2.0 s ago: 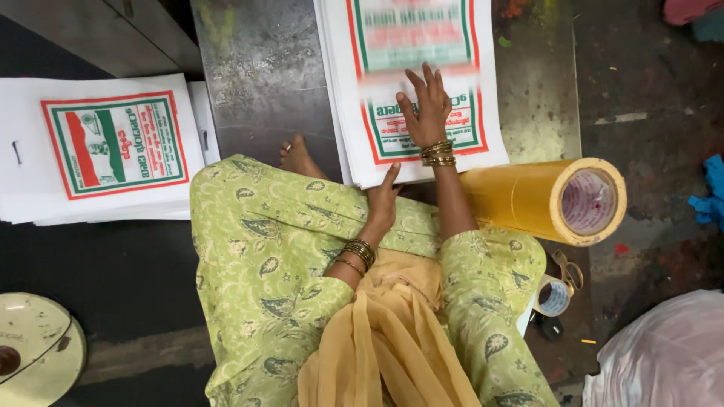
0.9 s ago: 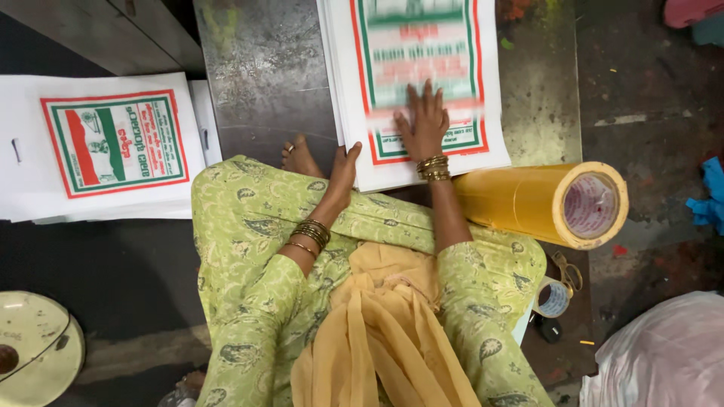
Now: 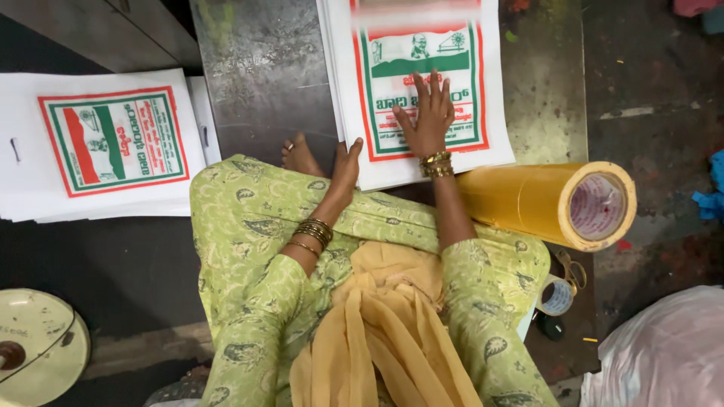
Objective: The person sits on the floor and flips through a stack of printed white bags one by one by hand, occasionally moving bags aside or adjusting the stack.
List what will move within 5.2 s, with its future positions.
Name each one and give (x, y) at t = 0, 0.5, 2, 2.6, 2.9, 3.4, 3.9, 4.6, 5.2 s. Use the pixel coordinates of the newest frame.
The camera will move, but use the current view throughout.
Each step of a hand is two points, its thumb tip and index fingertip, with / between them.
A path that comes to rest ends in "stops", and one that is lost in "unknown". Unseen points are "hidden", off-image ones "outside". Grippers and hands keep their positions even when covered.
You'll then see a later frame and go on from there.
left hand: (359, 140)/(356, 138) (356, 138)/(354, 135) (360, 138)/(353, 129) (358, 138)/(350, 131) (359, 137)/(353, 136) (358, 137)/(353, 137) (356, 139)/(352, 139) (364, 138)/(361, 136) (413, 161)/(413, 155)
right hand: (394, 110)/(417, 77) (391, 155)/(408, 128) (392, 99)/(411, 69) (389, 153)/(403, 125) (394, 134)/(407, 110) (390, 143)/(406, 114) (393, 131)/(409, 104) (399, 163)/(412, 138) (410, 79)/(427, 48)

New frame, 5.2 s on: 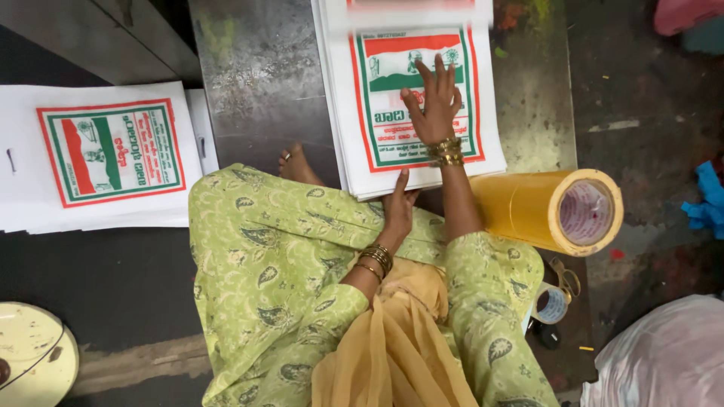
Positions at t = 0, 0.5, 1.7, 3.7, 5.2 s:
stack of printed white bags: (416, 81) (416, 72) (200, 279) (147, 170) (102, 142)
stack of printed white bags: hidden hidden (411, 101) (400, 96) (400, 90)
left hand: (405, 173)/(404, 167) (403, 143)/(399, 140) (102, 352)/(84, 344) (149, 173)/(92, 174) (337, 139)/(321, 123)
right hand: (402, 93)/(419, 64) (434, 186)/(435, 161) (384, 194)/(395, 165) (399, 165)/(407, 146) (369, 110)/(389, 81)

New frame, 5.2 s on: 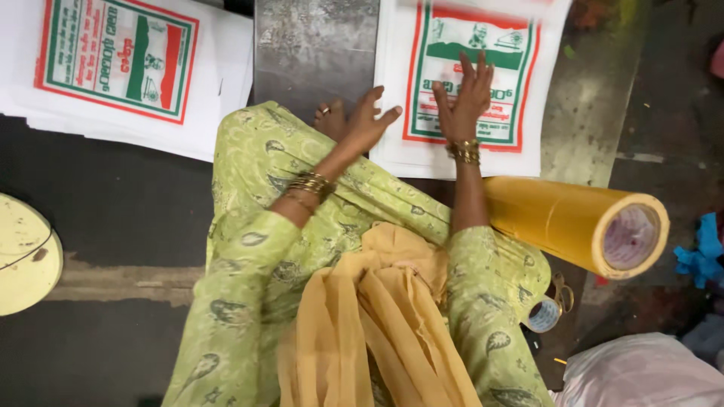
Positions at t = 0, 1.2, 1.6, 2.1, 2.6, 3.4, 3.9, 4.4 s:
left hand: (395, 108)/(380, 87) (387, 73)/(388, 67) (402, 88)/(390, 97) (396, 74)/(386, 67) (387, 64)/(388, 76) (384, 70)/(383, 71) (386, 76)/(382, 71) (383, 67)/(382, 68)
right hand: (435, 85)/(462, 58) (433, 86)/(458, 61) (423, 138)/(441, 118) (446, 102)/(462, 87) (416, 134)/(436, 111) (426, 107)/(445, 83) (423, 136)/(437, 117) (426, 92)/(446, 67)

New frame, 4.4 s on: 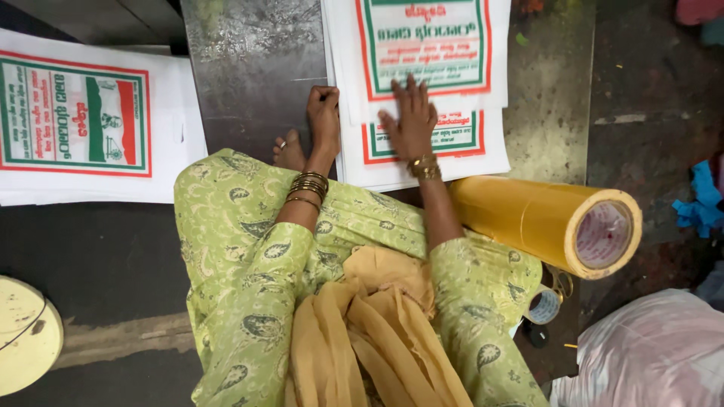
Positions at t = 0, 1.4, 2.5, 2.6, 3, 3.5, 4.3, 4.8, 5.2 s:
stack of printed white bags: (423, 68) (424, 62) (420, 58) (421, 57) (424, 60) (422, 64) (424, 28) (408, 63) (443, 44)
left hand: (336, 90)/(335, 91) (348, 112)/(357, 104) (343, 109)/(348, 106) (341, 105)/(348, 112) (345, 105)/(345, 106) (347, 117)/(347, 105) (349, 120)/(347, 112) (359, 125)/(357, 112) (360, 125)/(361, 115)
right hand: (381, 110)/(397, 80) (382, 143)/(396, 116) (382, 156)/(395, 129) (384, 152)/(397, 127) (392, 94)/(410, 63) (380, 156)/(395, 127) (385, 125)/(398, 97) (386, 147)/(398, 124) (408, 113)/(426, 82)

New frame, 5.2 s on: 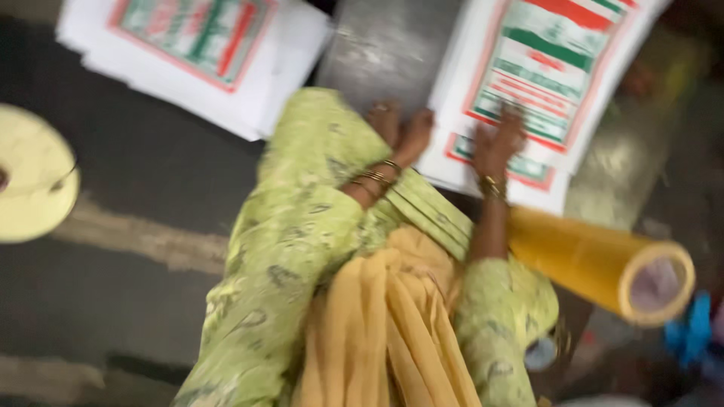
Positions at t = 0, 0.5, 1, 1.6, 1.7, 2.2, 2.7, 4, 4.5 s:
stack of printed white bags: (534, 77) (510, 98) (512, 99) (511, 94) (508, 98) (509, 97) (508, 94) (519, 91) (520, 87)
left hand: (428, 124)/(431, 116) (418, 115)/(423, 111) (420, 110)/(420, 105) (422, 112)/(423, 112) (420, 111)/(421, 112) (423, 112)/(421, 111) (425, 115)/(425, 115) (425, 112)/(419, 128) (423, 102)/(423, 114)
right hand: (478, 127)/(506, 104) (447, 152)/(465, 137) (461, 117)/(491, 95) (443, 146)/(467, 129) (445, 142)/(471, 124) (446, 137)/(473, 115) (447, 151)/(468, 138) (458, 129)/(487, 107) (448, 154)/(472, 135)

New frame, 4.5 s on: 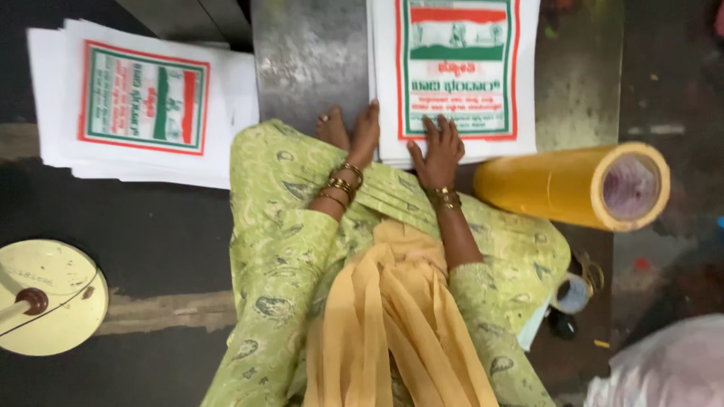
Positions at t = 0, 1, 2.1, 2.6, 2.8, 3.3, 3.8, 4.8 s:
stack of printed white bags: (457, 62) (454, 73) (459, 63) (457, 71) (462, 65) (438, 74) (448, 67) (461, 71)
left hand: (375, 104)/(381, 115) (381, 115)/(386, 116) (390, 108)/(391, 111) (390, 111)/(388, 114) (391, 110)/(393, 115) (386, 106)/(395, 116) (391, 101)/(398, 114) (387, 106)/(392, 111)
right hand: (409, 145)/(427, 120) (408, 136)/(425, 112) (406, 134)/(424, 113) (413, 115)/(435, 89) (417, 111)/(437, 83) (410, 134)/(425, 116) (418, 107)/(440, 79) (420, 113)/(447, 81)

